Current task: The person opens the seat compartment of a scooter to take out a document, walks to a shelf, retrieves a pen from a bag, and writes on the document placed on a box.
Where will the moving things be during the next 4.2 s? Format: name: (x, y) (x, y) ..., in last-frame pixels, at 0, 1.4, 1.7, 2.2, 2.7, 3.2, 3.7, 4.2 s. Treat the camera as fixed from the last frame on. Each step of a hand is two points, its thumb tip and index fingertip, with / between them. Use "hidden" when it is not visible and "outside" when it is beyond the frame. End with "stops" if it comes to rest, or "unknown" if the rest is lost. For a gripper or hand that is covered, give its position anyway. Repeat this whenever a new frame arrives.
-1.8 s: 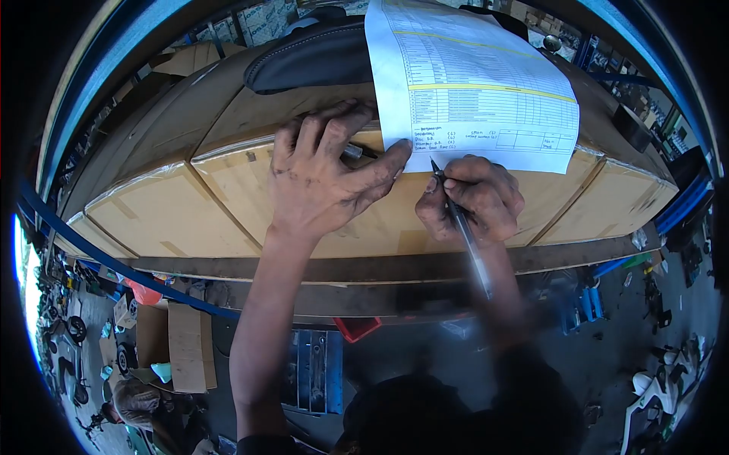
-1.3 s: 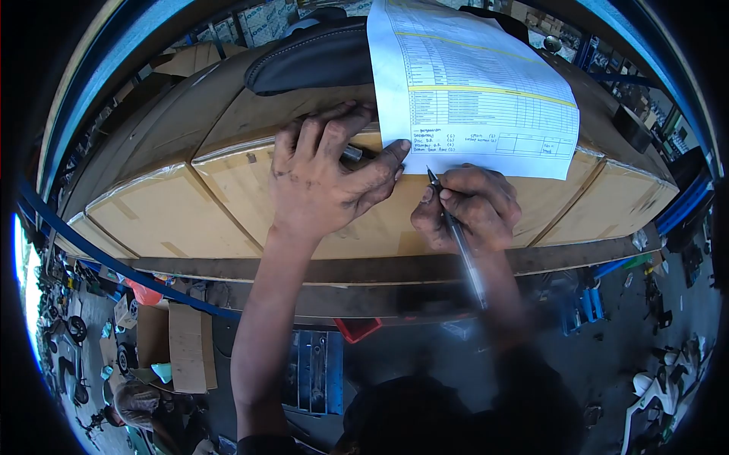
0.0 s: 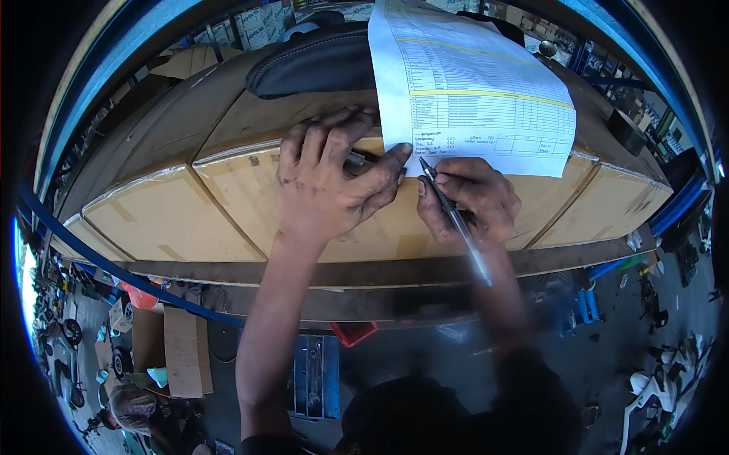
black and clear ballpoint pen: (457, 220) (446, 227) (447, 228) (449, 229) (465, 234) (456, 225) stops
left hand: (394, 174)/(406, 146) (395, 176)/(406, 145) (395, 175)/(406, 146) (395, 176)/(406, 146) (393, 178)/(405, 146) (392, 175)/(416, 146) stops
right hand: (422, 180)/(444, 185) (420, 183)/(445, 204) (423, 185)/(449, 206) (427, 186)/(451, 204) (438, 187)/(459, 199) stops

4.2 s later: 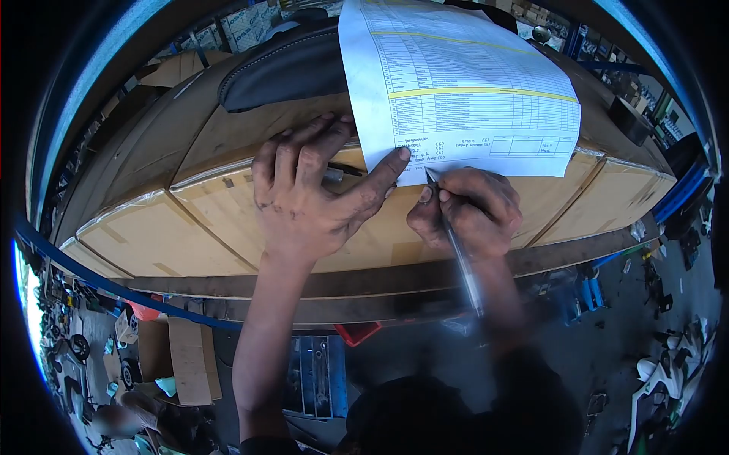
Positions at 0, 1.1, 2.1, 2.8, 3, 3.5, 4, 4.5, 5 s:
black and clear ballpoint pen: (456, 241) (462, 239) (462, 240) (494, 247) hidden hidden hidden hidden hidden
printed paper with yellow lines: (461, 92) (459, 94) (459, 94) (456, 92) (466, 104) (448, 84) (439, 84) (466, 98) (459, 98)
left hand: (381, 184)/(403, 149) (381, 184)/(400, 150) (380, 183)/(403, 151) (378, 191)/(397, 163) (401, 189)/(402, 161) (408, 185)/(405, 162) (407, 193)/(405, 169) (400, 195)/(402, 162) (399, 193)/(400, 162)
right hand: (429, 193)/(455, 213) (441, 190)/(463, 213) (440, 191)/(464, 213) (464, 203)/(477, 192) (463, 205)/(470, 172) (448, 208)/(463, 171) (462, 217)/(468, 173) (448, 219)/(468, 174) (453, 225)/(466, 178)

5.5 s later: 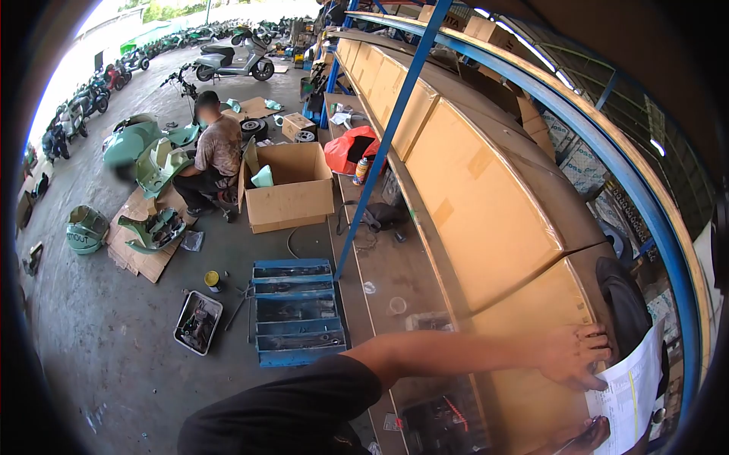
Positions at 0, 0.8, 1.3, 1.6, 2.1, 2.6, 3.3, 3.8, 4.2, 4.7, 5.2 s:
black and clear ballpoint pen: (575, 439) (583, 441) (577, 442) (577, 437) (583, 434) (578, 429) (565, 427) (574, 423) (564, 428) (558, 431) (565, 420)
right hand: (589, 421)/(600, 418) (588, 425)/(601, 427) (589, 421)/(598, 428) (592, 417)/(598, 425) (597, 414)/(605, 415) (589, 401)/(596, 411) (579, 399)/(582, 410) (590, 395)/(591, 406) (585, 396)/(582, 414) (577, 402)/(577, 415) (580, 393)/(581, 405)

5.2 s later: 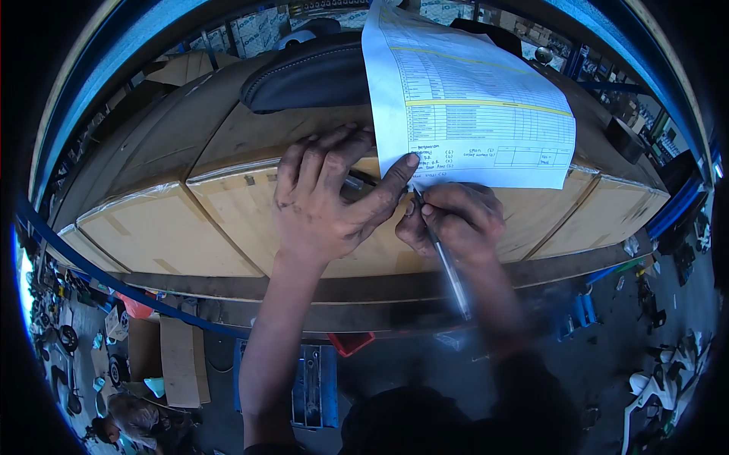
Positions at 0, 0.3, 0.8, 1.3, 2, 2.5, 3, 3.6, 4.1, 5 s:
right hand: (414, 204)/(433, 216) (416, 208)/(433, 216) (417, 202)/(444, 209) (411, 214)/(439, 225) (410, 211)/(439, 223) (409, 211)/(438, 220) (410, 212)/(439, 220) (416, 207)/(443, 220) stops

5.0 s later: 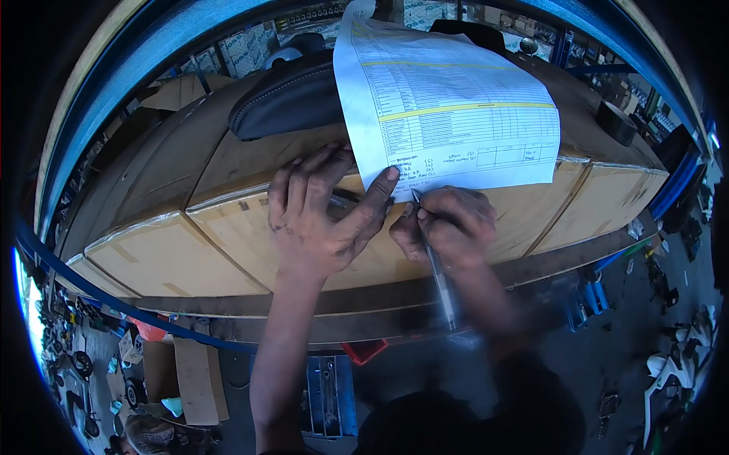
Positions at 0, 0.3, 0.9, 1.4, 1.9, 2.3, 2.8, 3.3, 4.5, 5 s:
black and clear ballpoint pen: (434, 258) (436, 259) (435, 261) (435, 260) (436, 260) (437, 261) (460, 259) (451, 257) (464, 260) (464, 242)
right hand: (405, 223)/(435, 229) (404, 220)/(434, 229) (403, 223)/(434, 228) (404, 212)/(435, 228) (412, 212)/(439, 227) (409, 207)/(438, 228) (431, 209)/(459, 227) (424, 205)/(454, 227) (431, 209)/(455, 225) (422, 205)/(449, 204)

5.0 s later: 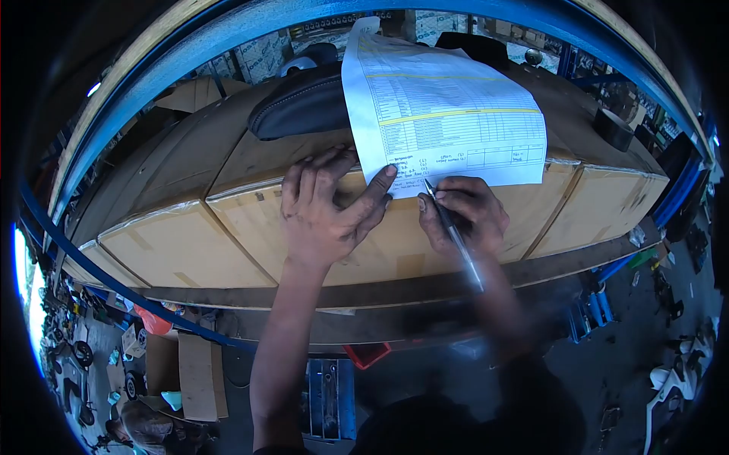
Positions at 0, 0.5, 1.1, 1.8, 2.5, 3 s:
black and clear ballpoint pen: (454, 234) (446, 236) (431, 252) (432, 252) (431, 254) (456, 238)
printed paper with yellow lines: (441, 111) (442, 112) (441, 112) (440, 113) (441, 112) (437, 133)
left hand: (380, 199)/(392, 168) (379, 197)/(392, 167) (378, 198)/(392, 167) (379, 198)/(392, 166) (378, 199)/(390, 168) (395, 202)/(397, 173)
right hand: (417, 201)/(440, 199) (417, 204)/(430, 195) (404, 218)/(420, 221) (411, 216)/(426, 224) (407, 215)/(426, 226) (428, 198)/(438, 192)

